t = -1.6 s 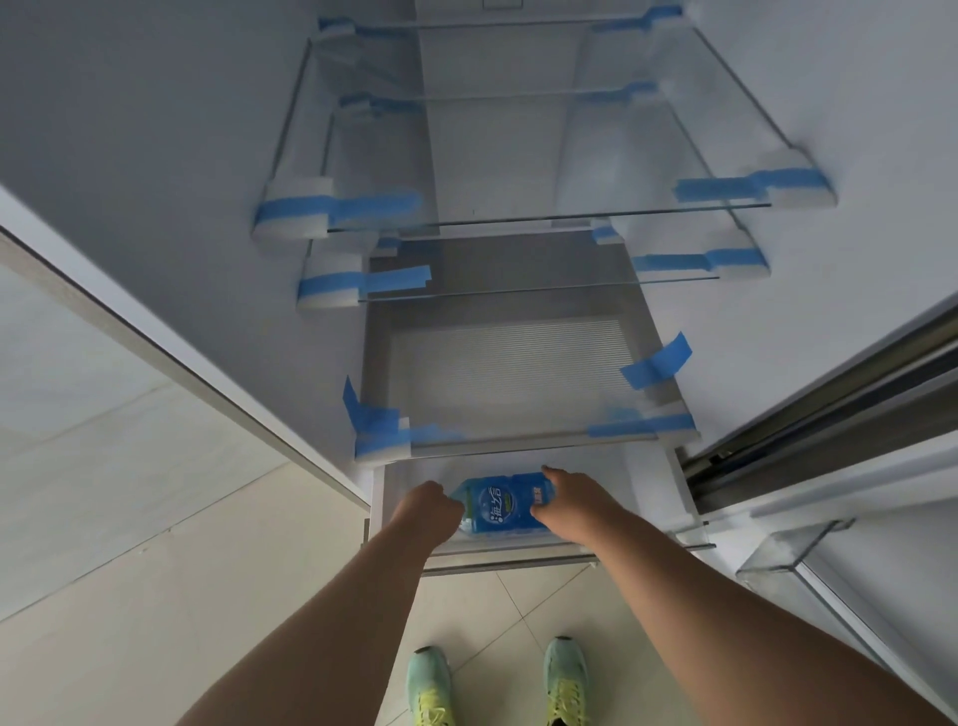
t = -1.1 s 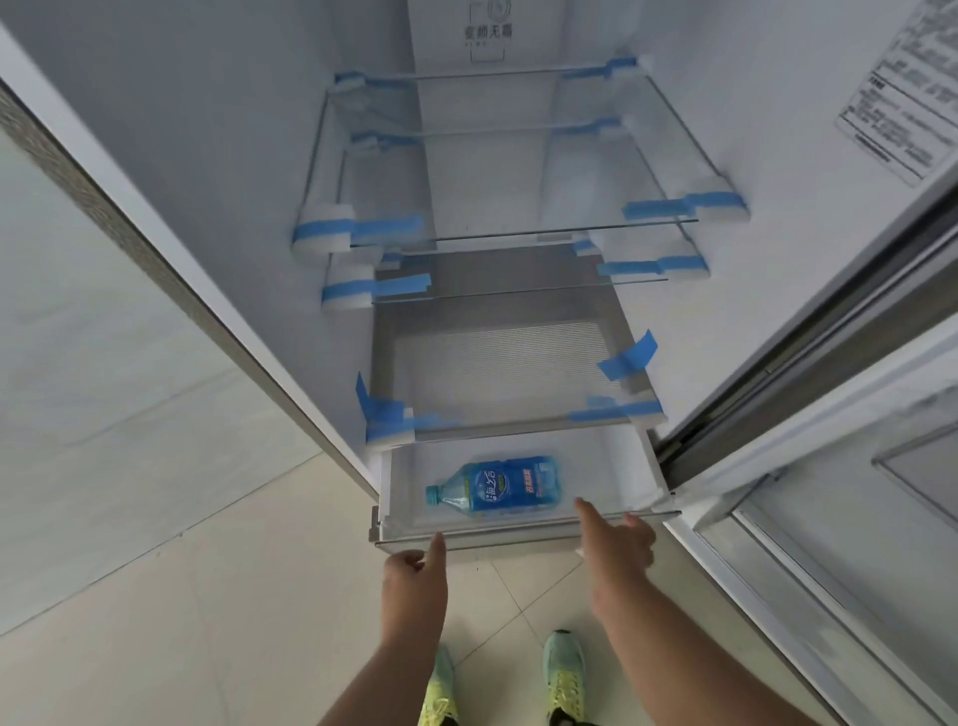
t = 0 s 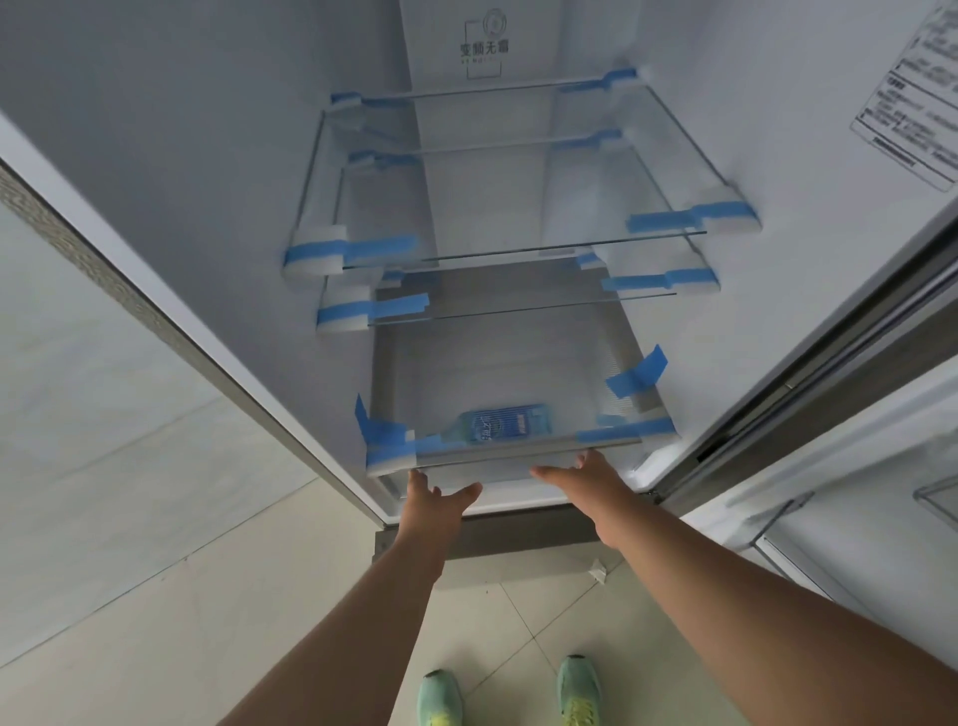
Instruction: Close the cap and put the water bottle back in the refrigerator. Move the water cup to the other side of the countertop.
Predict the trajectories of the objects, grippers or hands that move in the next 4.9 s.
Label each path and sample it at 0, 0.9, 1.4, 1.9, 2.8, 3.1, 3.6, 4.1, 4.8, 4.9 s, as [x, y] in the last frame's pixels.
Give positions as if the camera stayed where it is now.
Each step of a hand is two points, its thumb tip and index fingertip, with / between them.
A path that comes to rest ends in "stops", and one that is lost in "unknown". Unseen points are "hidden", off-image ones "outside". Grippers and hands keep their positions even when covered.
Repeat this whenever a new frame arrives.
clear plastic refrigerator drawer: [516, 419] outside outside outside outside hidden hidden hidden hidden hidden
gray refrigerator door: [861, 531] [861, 531] [861, 531] outside hidden hidden [636, 657] [480, 363] hidden hidden
right hand: [536, 464]/[573, 448] outside unknown

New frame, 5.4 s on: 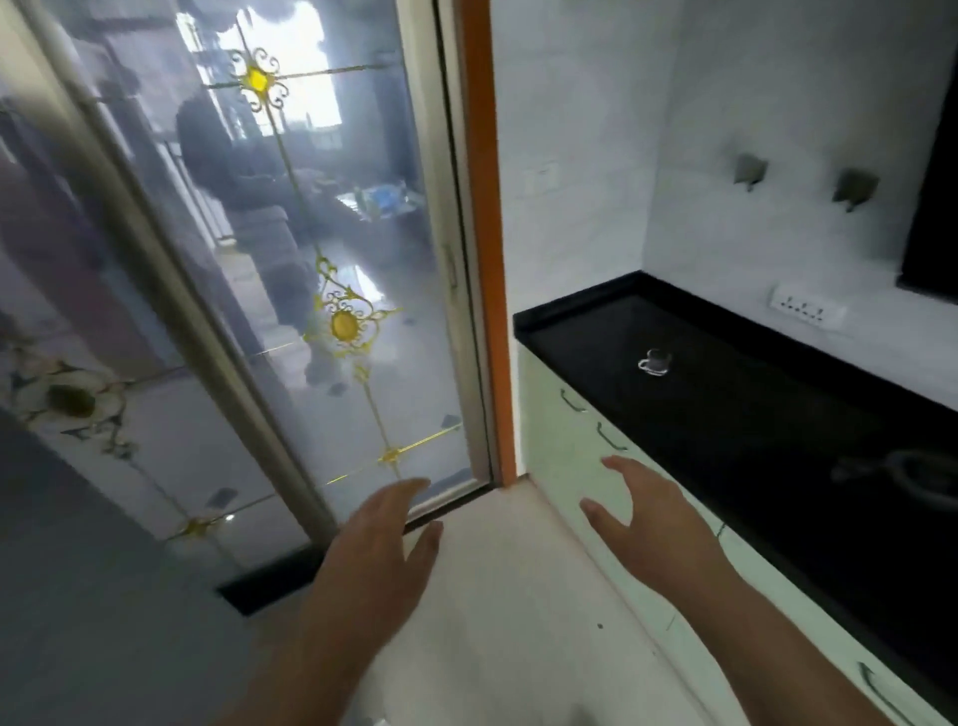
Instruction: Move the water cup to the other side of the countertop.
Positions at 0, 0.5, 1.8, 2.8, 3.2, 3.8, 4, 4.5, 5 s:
small clear glass cup: [656, 362] [656, 362] [663, 362] [781, 315] [877, 401] outside outside hidden hidden
left hand: [434, 519]/[427, 473] [612, 377]/[607, 361] [650, 363]/[649, 369] [763, 293]/[753, 306] [866, 360]/[844, 376] outside outside unknown
right hand: [582, 501]/[603, 456] [685, 379]/[711, 358] [654, 361]/[673, 353] [752, 324]/[796, 306] [826, 402]/[898, 389] outside outside unknown

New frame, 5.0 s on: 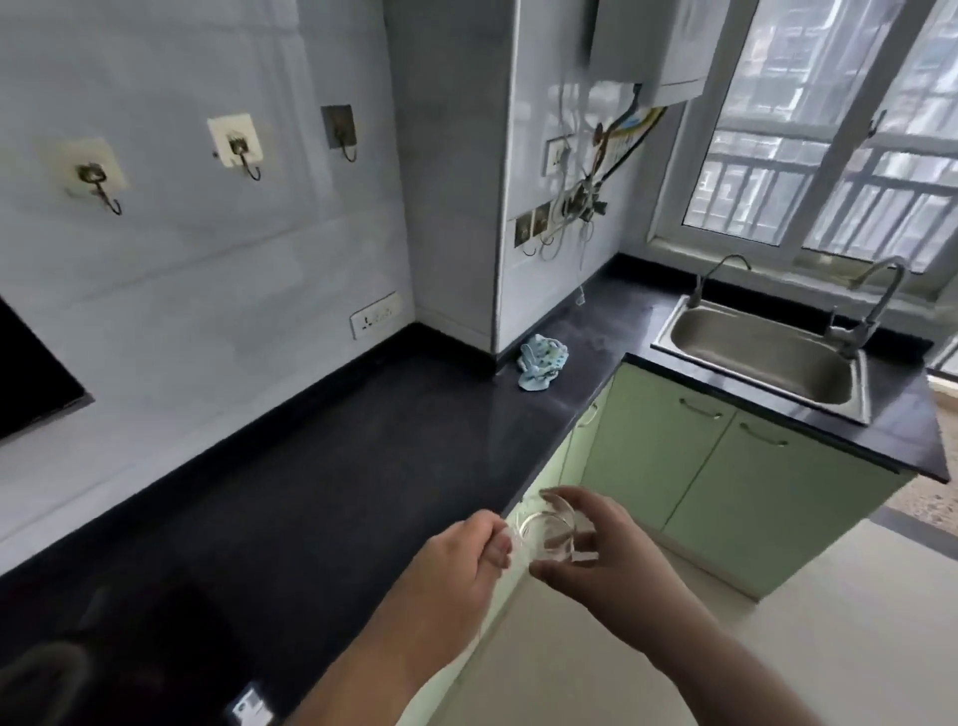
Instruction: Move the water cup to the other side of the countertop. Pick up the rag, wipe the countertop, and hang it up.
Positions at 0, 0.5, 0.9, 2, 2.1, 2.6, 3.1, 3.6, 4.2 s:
small clear glass cup: [543, 531] [359, 449] [274, 451] [185, 503] stops
light blue polka-dot rag: [540, 361] [540, 361] [540, 361] [540, 361] [540, 361] [540, 361] [540, 361] [564, 326] [459, 406]
left hand: [506, 527]/[509, 555] [338, 461]/[348, 478] [260, 464]/[273, 472] [195, 516]/[147, 519] [224, 495]/[190, 493] [460, 350]/[454, 339] [570, 372]/[567, 365] [572, 301]/[571, 292] [485, 365]/[467, 342]
right hand: [532, 569]/[538, 501] [367, 476]/[348, 433] [271, 466]/[273, 442] [229, 475]/[223, 448] [262, 446]/[262, 421] [512, 356]/[523, 341] [600, 351]/[604, 341] [592, 309]/[585, 286] [497, 363]/[474, 353]

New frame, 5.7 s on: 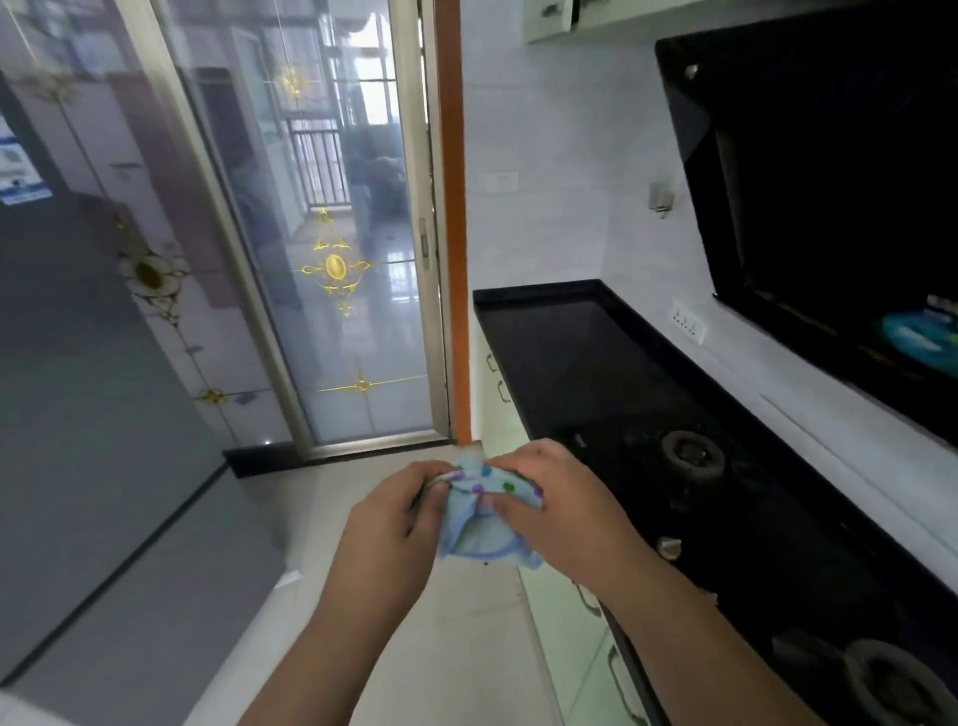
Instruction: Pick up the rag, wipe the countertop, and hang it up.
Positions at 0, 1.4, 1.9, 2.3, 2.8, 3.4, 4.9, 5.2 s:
light blue polka-dot rag: [488, 512] [455, 279] [543, 267] [562, 289] [576, 273] [539, 356] [615, 377] [578, 386]
left hand: [443, 483]/[460, 479] [454, 221]/[460, 228] [531, 258]/[535, 244] [544, 256]/[544, 262] [550, 221]/[552, 217] [504, 315]/[516, 323] [620, 341]/[632, 334] [583, 353]/[598, 349]
right hand: [489, 489]/[483, 468] [472, 229]/[474, 232] [536, 225]/[529, 211] [564, 230]/[566, 207] [596, 222]/[599, 196] [542, 342]/[543, 345] [620, 343]/[644, 345] [586, 352]/[609, 357]

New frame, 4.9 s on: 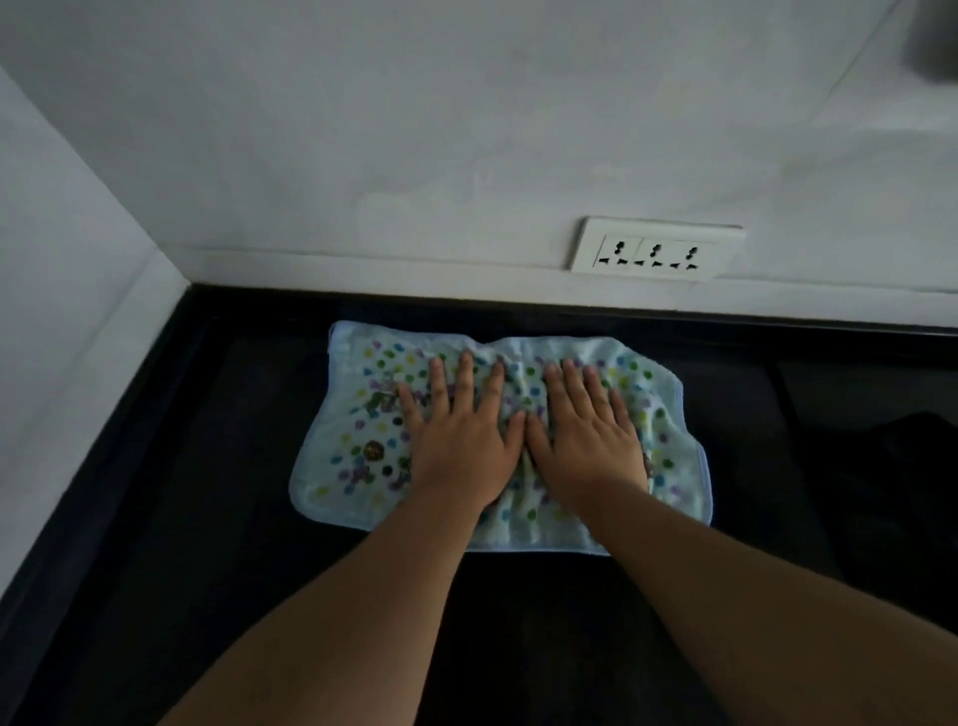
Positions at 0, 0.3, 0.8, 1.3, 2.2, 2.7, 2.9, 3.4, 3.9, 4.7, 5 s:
light blue polka-dot rag: [501, 437] [526, 558] [403, 603] [645, 664] hidden hidden hidden hidden hidden hidden hidden
left hand: [524, 405]/[495, 356] [537, 541]/[521, 479] [423, 557]/[381, 497] [672, 663]/[661, 599] unknown
right hand: [533, 411]/[557, 360] [552, 536]/[590, 478] [436, 566]/[446, 491] [681, 657]/[694, 586] unknown

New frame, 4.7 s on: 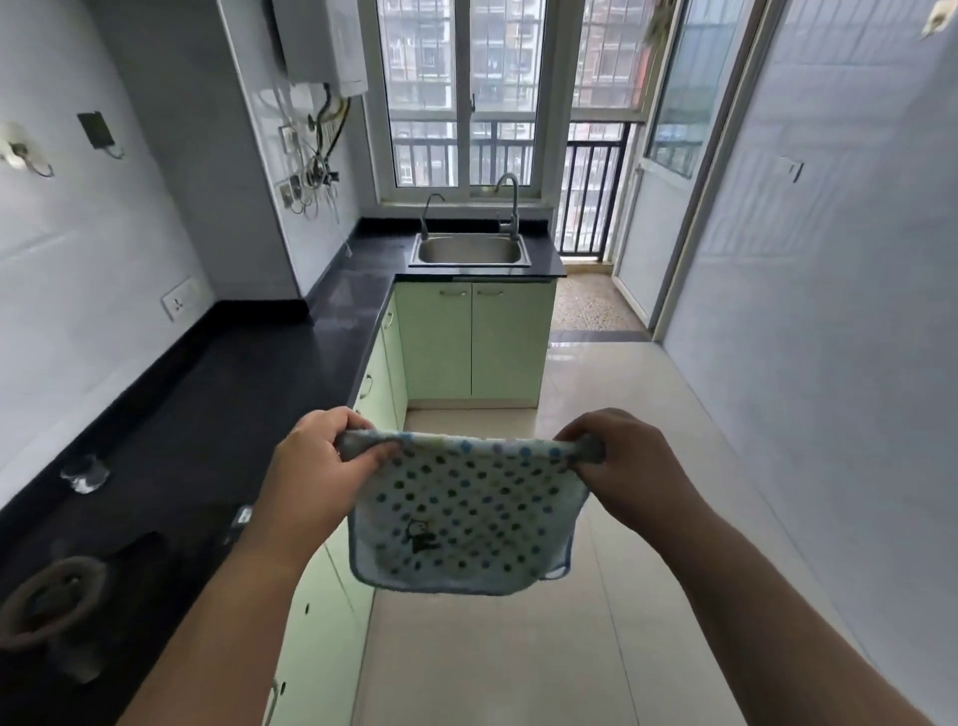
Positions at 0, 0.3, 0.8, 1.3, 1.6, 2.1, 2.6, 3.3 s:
light blue polka-dot rag: [467, 509] [451, 342] [355, 280] [261, 224] [203, 220] [92, 176] [86, 227] [115, 187]
left hand: [393, 445]/[376, 447] [385, 318]/[369, 325] [272, 254]/[300, 245] [202, 216]/[206, 188] [120, 210]/[122, 176] [7, 162]/outside [49, 218]/[37, 199] [93, 139]/[65, 134]
right hand: [582, 471]/[560, 452] [536, 317]/[521, 315] [403, 235]/[393, 230] [285, 195]/[261, 177] [217, 178]/[195, 171] [119, 147]/[88, 138] [98, 206]/[84, 210] [117, 160]/[100, 149]

